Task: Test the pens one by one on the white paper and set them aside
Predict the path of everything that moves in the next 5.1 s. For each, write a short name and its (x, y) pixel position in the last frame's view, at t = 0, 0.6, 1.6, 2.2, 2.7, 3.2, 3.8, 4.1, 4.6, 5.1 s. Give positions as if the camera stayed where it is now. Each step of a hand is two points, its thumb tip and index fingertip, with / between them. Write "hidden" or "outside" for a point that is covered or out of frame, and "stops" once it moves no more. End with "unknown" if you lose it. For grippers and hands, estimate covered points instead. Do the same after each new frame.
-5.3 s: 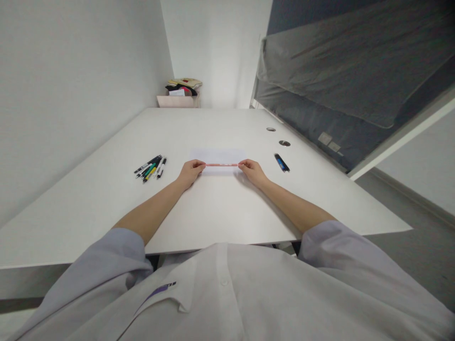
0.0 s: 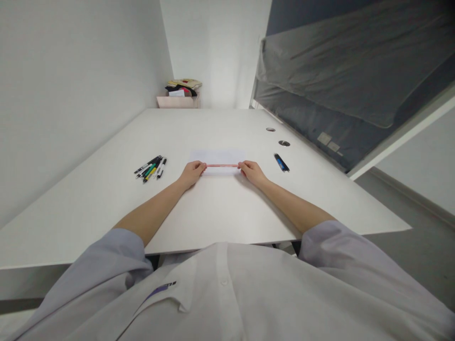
left hand: (207, 164)/(205, 171) (210, 159)/(210, 162) (210, 165)/(211, 165) (210, 165)/(209, 171) stops
right hand: (237, 163)/(238, 170) (234, 161)/(229, 161) (229, 166)/(232, 170) (230, 169)/(227, 167) (229, 169)/(225, 165) (231, 171)/(227, 168) stops

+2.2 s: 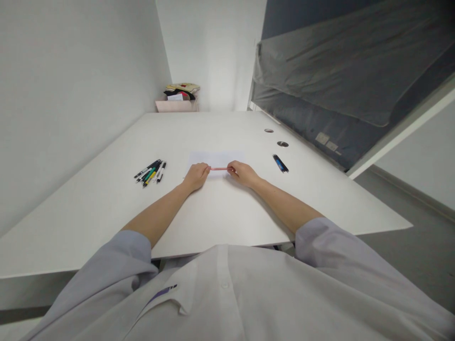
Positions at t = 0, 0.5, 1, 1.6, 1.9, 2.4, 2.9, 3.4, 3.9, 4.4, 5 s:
pink pen barrel: (223, 169) (223, 168) (223, 169) (223, 171) (223, 170) (223, 170) (223, 171) (223, 170) (223, 170) (225, 169) (244, 160)
thin dark ink refill: hidden hidden hidden hidden hidden hidden hidden hidden hidden (215, 171) (207, 165)
left hand: (209, 168)/(209, 174) (210, 170)/(211, 170) (210, 172)/(211, 171) (210, 171)/(210, 174) (211, 172)/(212, 172) (211, 173)/(212, 173) (211, 173)/(212, 173) (210, 172)/(212, 173) (209, 173)/(212, 172) (207, 172)/(210, 172) (200, 168)/(203, 168)
right hand: (230, 171)/(226, 170) (229, 171)/(225, 168) (230, 173)/(226, 171) (230, 174)/(226, 172) (230, 173)/(226, 171) (230, 174)/(225, 172) (230, 174)/(226, 172) (229, 172)/(225, 171) (229, 172)/(226, 172) (231, 171)/(227, 171) (247, 163)/(243, 162)

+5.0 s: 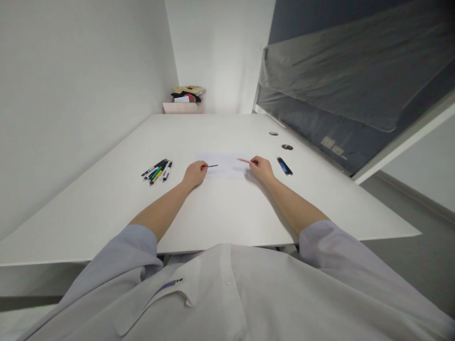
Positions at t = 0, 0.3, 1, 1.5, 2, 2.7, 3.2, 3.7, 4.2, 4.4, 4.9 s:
pink pen barrel: (248, 162) (236, 167) stops
thin dark ink refill: (212, 166) (216, 170) (218, 171) (223, 172) (233, 171) (229, 171) (235, 170) stops
small pink pen tip cone: (206, 167) (210, 170) (212, 171) (217, 172) (212, 171) (219, 172) (216, 171) stops
left hand: (205, 168)/(208, 168) (210, 171)/(212, 171) (212, 172)/(214, 173) (217, 173)/(219, 174) (211, 172)/(213, 172) (224, 176)/(223, 173) (217, 173)/(216, 174) (215, 172)/(217, 173) (216, 173)/(214, 167) (215, 174)/(210, 165) (215, 176)/(209, 168)
right hand: (251, 164)/(248, 164) (243, 168)/(238, 167) (241, 170)/(238, 168) (228, 175)/(224, 174) (237, 172)/(235, 173) (225, 176)/(223, 176) (234, 174)/(230, 173) (232, 174)/(230, 175) (233, 173)/(231, 170) (235, 173)/(237, 164) (236, 175)/(238, 169)

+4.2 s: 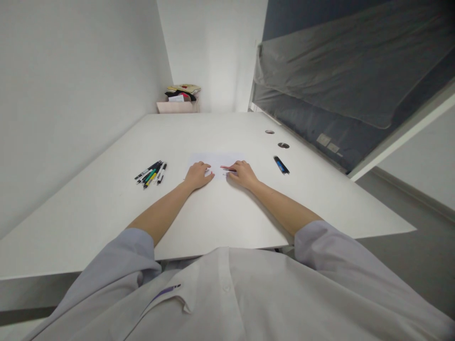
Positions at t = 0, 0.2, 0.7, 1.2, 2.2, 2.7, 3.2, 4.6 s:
left hand: (213, 174)/(210, 168) (211, 175)/(206, 166) (211, 177)/(206, 169) (212, 177)/(206, 169) (211, 177)/(206, 170) (211, 177)/(205, 169) (220, 183)/(220, 171) (214, 177)/(216, 178)
right hand: (229, 173)/(227, 171) (232, 173)/(234, 164) (232, 176)/(235, 169) (232, 176)/(235, 169) (232, 176)/(235, 169) (232, 176)/(235, 169) (231, 175)/(226, 170) (230, 175)/(227, 175)

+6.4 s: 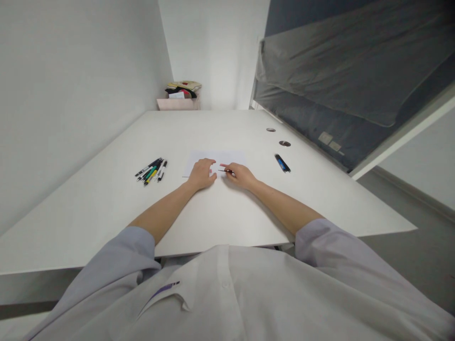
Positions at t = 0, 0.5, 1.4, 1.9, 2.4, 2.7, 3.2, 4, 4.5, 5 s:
pink pen barrel: (226, 166) (226, 166) (226, 166) (226, 166) (231, 167) (232, 167) (239, 165) (225, 170) stops
thin dark ink refill: (225, 171) (226, 170) (225, 172) (223, 173) (216, 172) (215, 172) (213, 169) hidden hidden hidden
left hand: (215, 173)/(216, 164) (214, 170)/(216, 169) (218, 173)/(220, 174) (219, 175)/(221, 175) (211, 173)/(213, 174) (211, 173)/(213, 174) (209, 171)/(210, 172) (215, 172)/(216, 173) (217, 168)/(215, 168) (219, 170)/(216, 169)
right hand: (228, 174)/(223, 174) (229, 174)/(224, 173) (227, 173)/(223, 176) (226, 174)/(221, 177) (235, 166)/(232, 165) (233, 168)/(231, 167) (243, 166)/(238, 166) (231, 172)/(225, 169) stops

